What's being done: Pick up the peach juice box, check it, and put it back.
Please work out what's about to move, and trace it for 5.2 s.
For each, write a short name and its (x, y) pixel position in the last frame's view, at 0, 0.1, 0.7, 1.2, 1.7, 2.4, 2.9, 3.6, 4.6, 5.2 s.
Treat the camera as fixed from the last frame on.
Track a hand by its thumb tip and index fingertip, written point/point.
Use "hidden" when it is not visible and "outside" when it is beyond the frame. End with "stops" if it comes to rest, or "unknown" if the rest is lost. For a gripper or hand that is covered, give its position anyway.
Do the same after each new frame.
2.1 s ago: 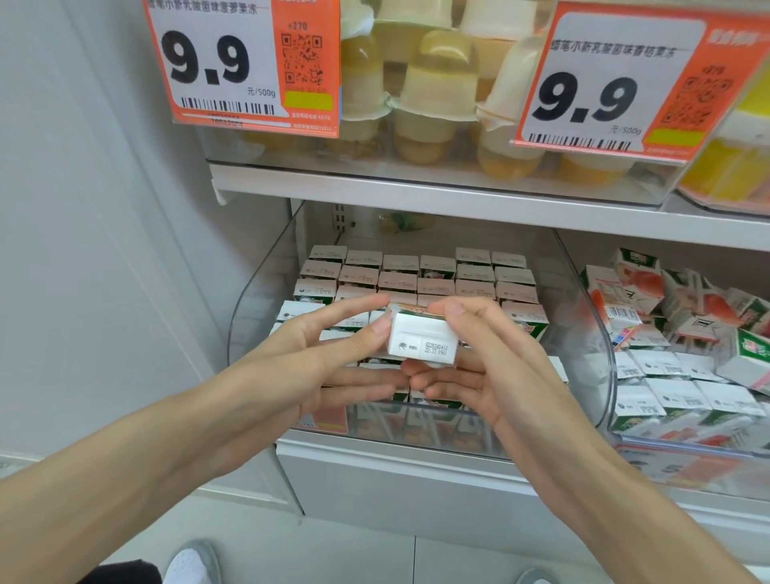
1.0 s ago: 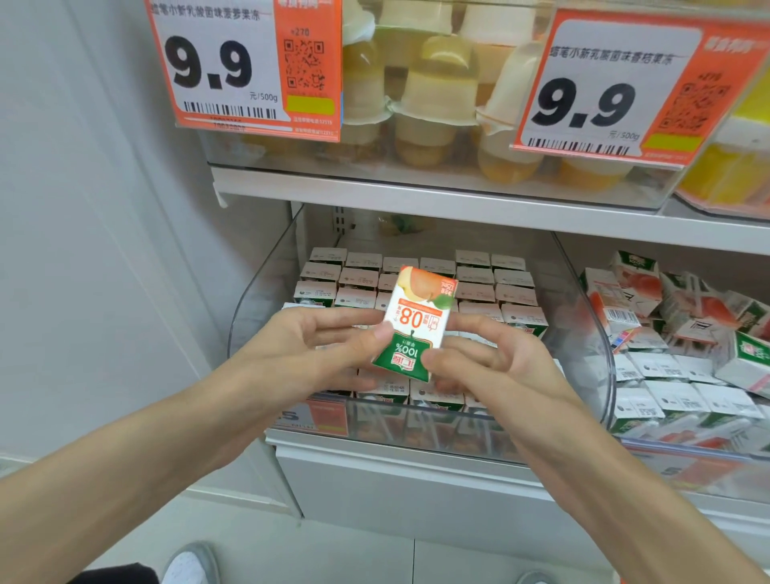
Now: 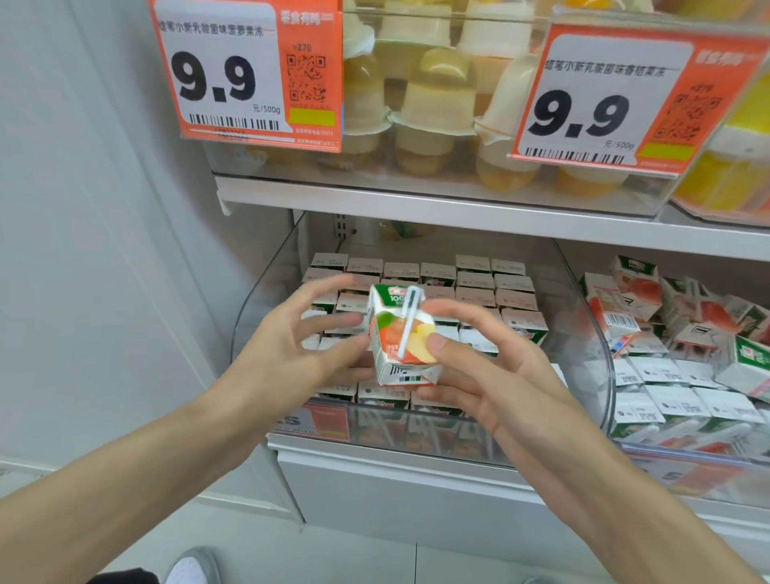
peach juice box: (403, 334) (405, 329) (406, 340) (399, 329) (405, 331) (399, 336) (404, 328) (521, 300) (540, 348) (540, 348)
left hand: (376, 336)/(370, 282) (378, 325)/(385, 306) (397, 347)/(405, 307) (391, 378)/(404, 298) (395, 331)/(394, 279) (392, 364)/(387, 312) (365, 368)/(413, 314) (520, 303)/(521, 265) (487, 350)/(491, 329) (529, 329)/(524, 306)
right hand: (429, 340)/(422, 306) (427, 346)/(434, 292) (404, 389)/(409, 322) (430, 357)/(405, 298) (414, 361)/(426, 280) (423, 324)/(408, 288) (418, 335)/(420, 300) (581, 329)/(559, 297) (563, 327)/(548, 286) (553, 328)/(540, 290)

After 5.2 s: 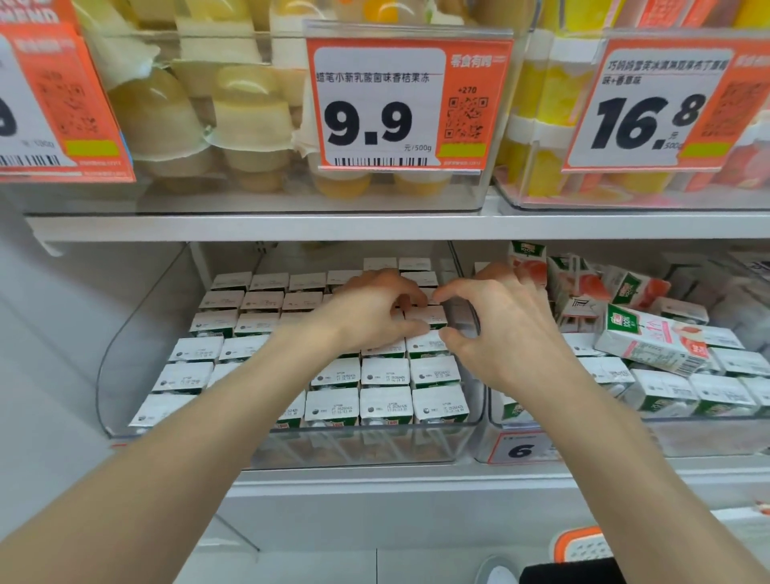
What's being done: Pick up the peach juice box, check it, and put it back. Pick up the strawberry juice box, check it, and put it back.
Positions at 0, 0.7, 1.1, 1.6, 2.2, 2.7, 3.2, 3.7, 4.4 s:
red-fruit juice box with green label: (427, 315) (427, 315) (420, 287) (292, 354) (270, 354) (273, 365) (271, 360) (273, 351) (280, 343)
left hand: (429, 325)/(426, 301) (427, 329)/(426, 307) (419, 303)/(418, 274) (267, 346)/(291, 319) (239, 361)/(263, 319) (250, 369)/(291, 348) (249, 357)/(291, 335) (252, 356)/(282, 341) (255, 363)/(272, 324)
right hand: (442, 322)/(429, 286) (442, 318)/(432, 284) (424, 296)/(450, 297) (297, 340)/(321, 312) (292, 351)/(293, 341) (296, 357)/(295, 348) (300, 356)/(294, 347) (275, 362)/(286, 345) (303, 357)/(298, 333)

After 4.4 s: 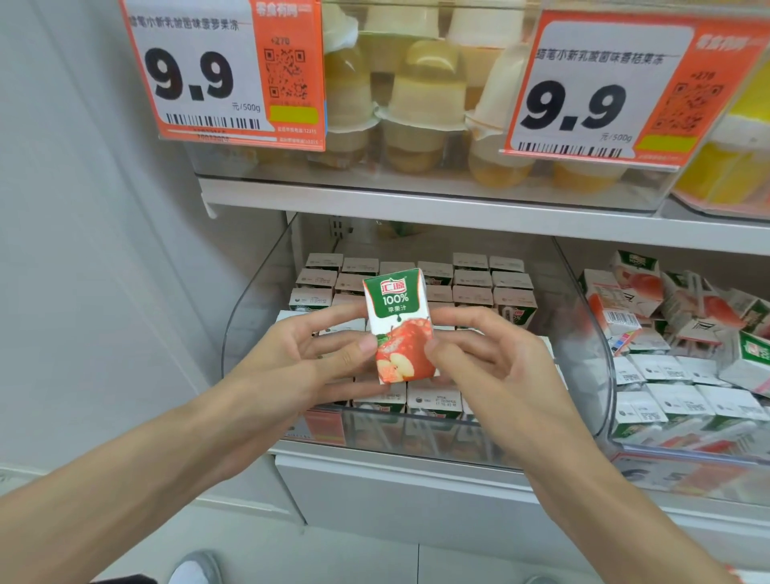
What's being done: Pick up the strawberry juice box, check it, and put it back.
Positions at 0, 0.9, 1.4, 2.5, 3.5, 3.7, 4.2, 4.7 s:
red-fruit juice box with green label: (399, 326) (379, 335) (387, 336) (399, 352) (389, 329) (395, 341) (389, 332) (397, 344)
left hand: (375, 343)/(385, 307) (388, 339)/(400, 314) (381, 362)/(389, 312) (395, 411)/(404, 290) (376, 375)/(392, 292) (376, 378)/(400, 288) (381, 351)/(394, 312) (383, 358)/(387, 313)
right hand: (425, 344)/(421, 319) (401, 363)/(401, 323) (394, 367)/(393, 327) (408, 318)/(404, 310) (433, 296)/(395, 296) (429, 299)/(401, 302) (389, 361)/(429, 270) (409, 346)/(421, 290)

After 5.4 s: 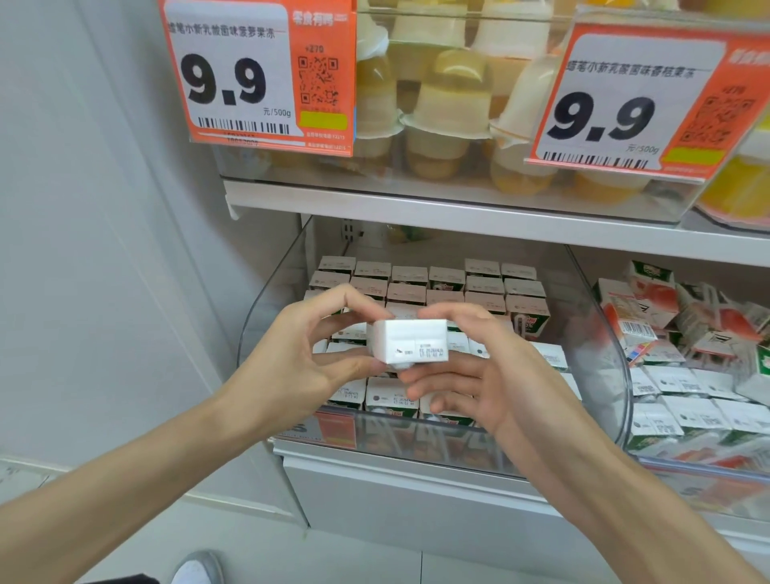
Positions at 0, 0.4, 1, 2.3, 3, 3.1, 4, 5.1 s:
red-fruit juice box with green label: (409, 342) (414, 334) (405, 331) (414, 338) (543, 297) (548, 298) (533, 327) (533, 327)
red-fruit juice box with green label: (486, 323) (486, 323) (486, 323) (486, 323) (486, 323) (486, 323) (486, 323) (453, 317)
left hand: (385, 370)/(388, 332) (378, 319)/(404, 322) (390, 365)/(400, 316) (411, 346)/(418, 289) (556, 293)/(538, 260) (556, 292)/(546, 265) (490, 330)/(490, 312) (461, 314)/(449, 273)
right hand: (445, 319)/(417, 324) (426, 349)/(455, 273) (422, 344)/(410, 305) (430, 358)/(429, 325) (595, 327)/(577, 293) (593, 322)/(584, 293) (568, 328)/(578, 259) (474, 311)/(479, 283)

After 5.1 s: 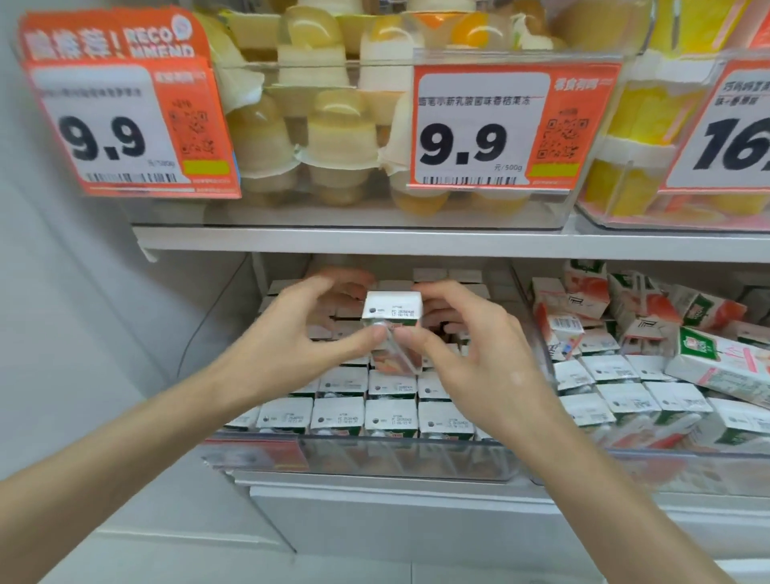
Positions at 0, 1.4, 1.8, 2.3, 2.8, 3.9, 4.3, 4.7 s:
red-fruit juice box with green label: (392, 331) (322, 360) (339, 354) (340, 350) (343, 354) (332, 356) (337, 352) (335, 360)
left hand: (383, 331)/(377, 290) (311, 354)/(324, 359) (316, 353)/(342, 336) (311, 358)/(324, 338) (313, 364)/(328, 345) (315, 365)/(323, 334) (307, 352)/(331, 331) (301, 339)/(310, 307)
right hand: (400, 326)/(405, 298) (312, 399)/(324, 365) (337, 391)/(350, 360) (344, 379)/(357, 335) (351, 370)/(349, 338) (341, 378)/(332, 345) (351, 361)/(356, 313) (360, 346)/(343, 323)

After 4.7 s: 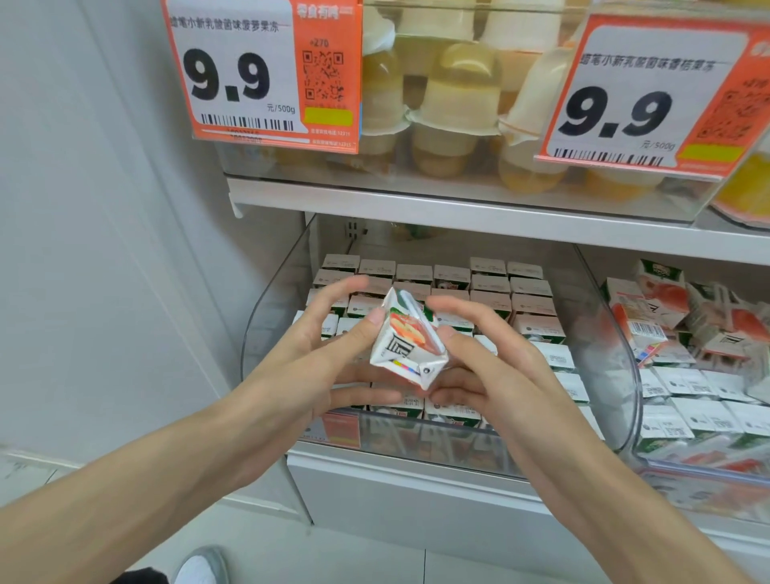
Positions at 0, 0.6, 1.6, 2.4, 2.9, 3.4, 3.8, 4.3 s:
red-fruit juice box with green label: (408, 338) (409, 328) (427, 335) (423, 323) (406, 321) (415, 332) (420, 337) (412, 324)
left hand: (383, 312)/(387, 281) (378, 309)/(400, 310) (395, 358)/(431, 317) (401, 355)/(414, 290) (414, 360)/(399, 314) (435, 387)/(429, 319) (441, 389)/(409, 325) (428, 375)/(401, 296)
right hand: (439, 327)/(424, 301) (415, 367)/(414, 309) (451, 320)/(434, 316) (425, 354)/(425, 297) (430, 338)/(423, 293) (433, 344)/(416, 308) (437, 350)/(434, 303) (428, 334)/(424, 297)

